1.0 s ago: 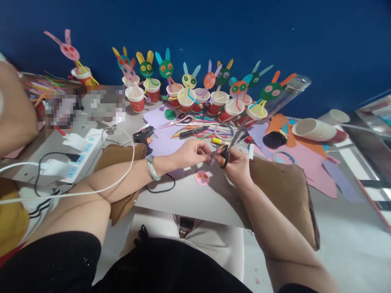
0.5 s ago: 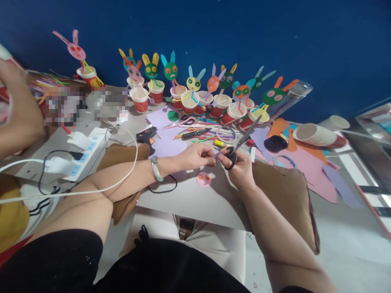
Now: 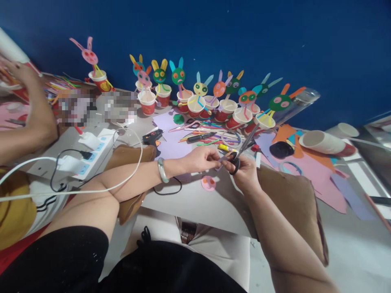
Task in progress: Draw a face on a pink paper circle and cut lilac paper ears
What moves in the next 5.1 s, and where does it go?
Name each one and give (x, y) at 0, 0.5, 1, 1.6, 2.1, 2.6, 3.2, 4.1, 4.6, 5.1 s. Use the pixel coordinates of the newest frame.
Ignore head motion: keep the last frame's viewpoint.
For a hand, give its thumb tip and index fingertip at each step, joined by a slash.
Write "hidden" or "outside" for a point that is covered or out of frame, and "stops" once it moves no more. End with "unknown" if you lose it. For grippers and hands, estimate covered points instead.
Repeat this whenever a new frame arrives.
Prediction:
left hand: (222, 165)/(218, 166) (224, 164)/(219, 165) (224, 164)/(219, 165) (222, 163)/(219, 165) (226, 164)/(220, 166) (227, 166)/(220, 167) (226, 166)/(221, 167) (228, 160)/(218, 160) (232, 157)/(220, 157) (232, 160)/(220, 159)

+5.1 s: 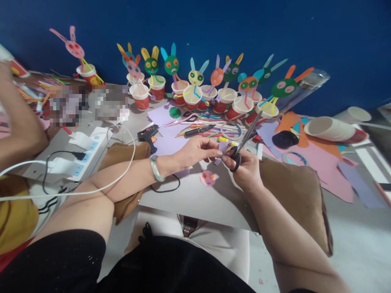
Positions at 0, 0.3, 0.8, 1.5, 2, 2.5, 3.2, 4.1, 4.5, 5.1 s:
black-handled scissors: (242, 145) (242, 145) (241, 145) (242, 146) (223, 155) (223, 155) (221, 154) stops
small lilac paper piece: (222, 150) (222, 150) (222, 151) (221, 150) (215, 137) stops
left hand: (231, 155)/(219, 154) (231, 154)/(218, 154) (230, 153)/(219, 153) (226, 150)/(216, 151) (217, 138)/(209, 139) stops
right hand: (217, 158)/(225, 158) (217, 159)/(225, 158) (216, 160)/(225, 159) (217, 160)/(225, 161) (222, 172)/(219, 170) (218, 167)/(218, 171) (215, 166)/(217, 171) (217, 166)/(218, 171) (218, 166)/(220, 171) (219, 165)/(226, 172)

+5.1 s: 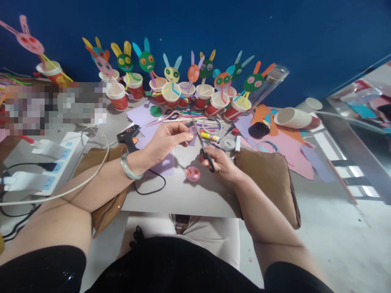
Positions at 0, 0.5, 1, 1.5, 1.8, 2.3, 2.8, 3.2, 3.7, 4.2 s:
black-handled scissors: (202, 146) (204, 146) (222, 148) (220, 155) (210, 147) (207, 145) (213, 142) (202, 149) stops
small lilac paper piece: (192, 134) (192, 136) (200, 171) (198, 179) (195, 165) (197, 159) (199, 149) (195, 139) stops
left hand: (195, 136)/(188, 138) (195, 136)/(188, 138) (206, 172)/(197, 171) (204, 183)/(198, 181) (201, 159)/(197, 162) (196, 158)/(194, 159) (204, 147)/(195, 149) (201, 137)/(191, 139) stops
right hand: (199, 160)/(207, 166) (201, 157)/(207, 164) (207, 170)/(197, 161) (205, 180)/(203, 174) (198, 168)/(203, 162) (196, 159)/(203, 158) (204, 163)/(203, 156) (197, 167)/(196, 163) (194, 165)/(198, 165) (193, 164)/(199, 166)

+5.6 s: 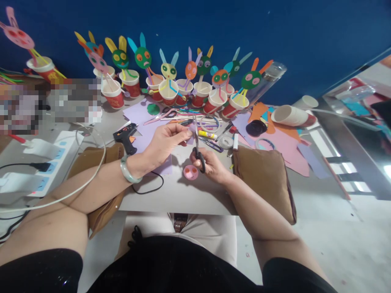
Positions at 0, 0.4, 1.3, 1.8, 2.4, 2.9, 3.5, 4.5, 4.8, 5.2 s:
black-handled scissors: (197, 146) (197, 146) (198, 146) (199, 145) (204, 141) (214, 134) (213, 136) (197, 147) stops
small lilac paper piece: (192, 133) (191, 133) (191, 133) (190, 134) (190, 135) (188, 137) (192, 145) (192, 139) stops
left hand: (195, 132)/(187, 136) (194, 133)/(188, 137) (193, 132)/(187, 136) (192, 132)/(186, 135) (193, 131)/(186, 135) (190, 134)/(184, 137) (197, 142)/(190, 143) (193, 136)/(187, 139) stops
right hand: (189, 160)/(196, 164) (187, 158)/(195, 163) (188, 155)/(199, 163) (193, 155)/(203, 162) (197, 151)/(208, 159) (210, 146)/(209, 158) (203, 148)/(205, 157) (191, 163)/(195, 165) stops

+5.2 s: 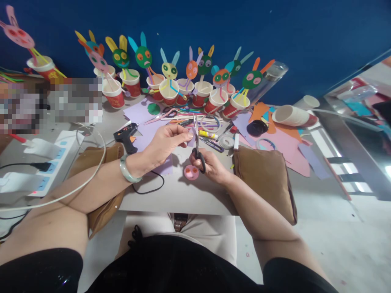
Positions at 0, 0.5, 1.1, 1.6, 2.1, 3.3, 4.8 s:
black-handled scissors: (197, 146) (197, 146) (197, 145) (210, 139) (211, 137) (219, 131) (231, 126)
small lilac paper piece: (192, 136) (191, 135) (191, 134) (190, 139) (190, 146) (200, 149) (206, 140)
left hand: (193, 136)/(187, 138) (194, 135)/(187, 138) (194, 134)/(186, 137) (193, 136)/(187, 139) (194, 141)/(189, 143) (196, 153)/(192, 154) (183, 145)/(184, 146)
right hand: (191, 160)/(196, 165) (192, 158)/(196, 164) (192, 156)/(199, 165) (207, 152)/(202, 160) (205, 152)/(205, 156) (205, 146)/(208, 149) (212, 136)/(218, 142)

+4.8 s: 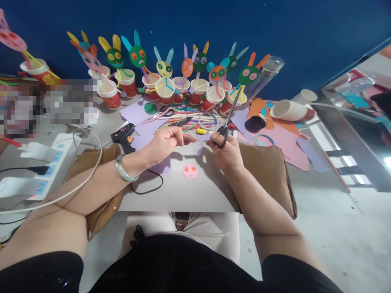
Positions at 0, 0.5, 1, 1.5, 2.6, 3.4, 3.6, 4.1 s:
left hand: (180, 144)/(181, 144) (181, 143)/(178, 143) (178, 144)/(178, 143) (182, 142)/(188, 138) (184, 143)/(187, 138) (177, 146)/(186, 139) (180, 144)/(182, 142) (180, 143)/(178, 144)

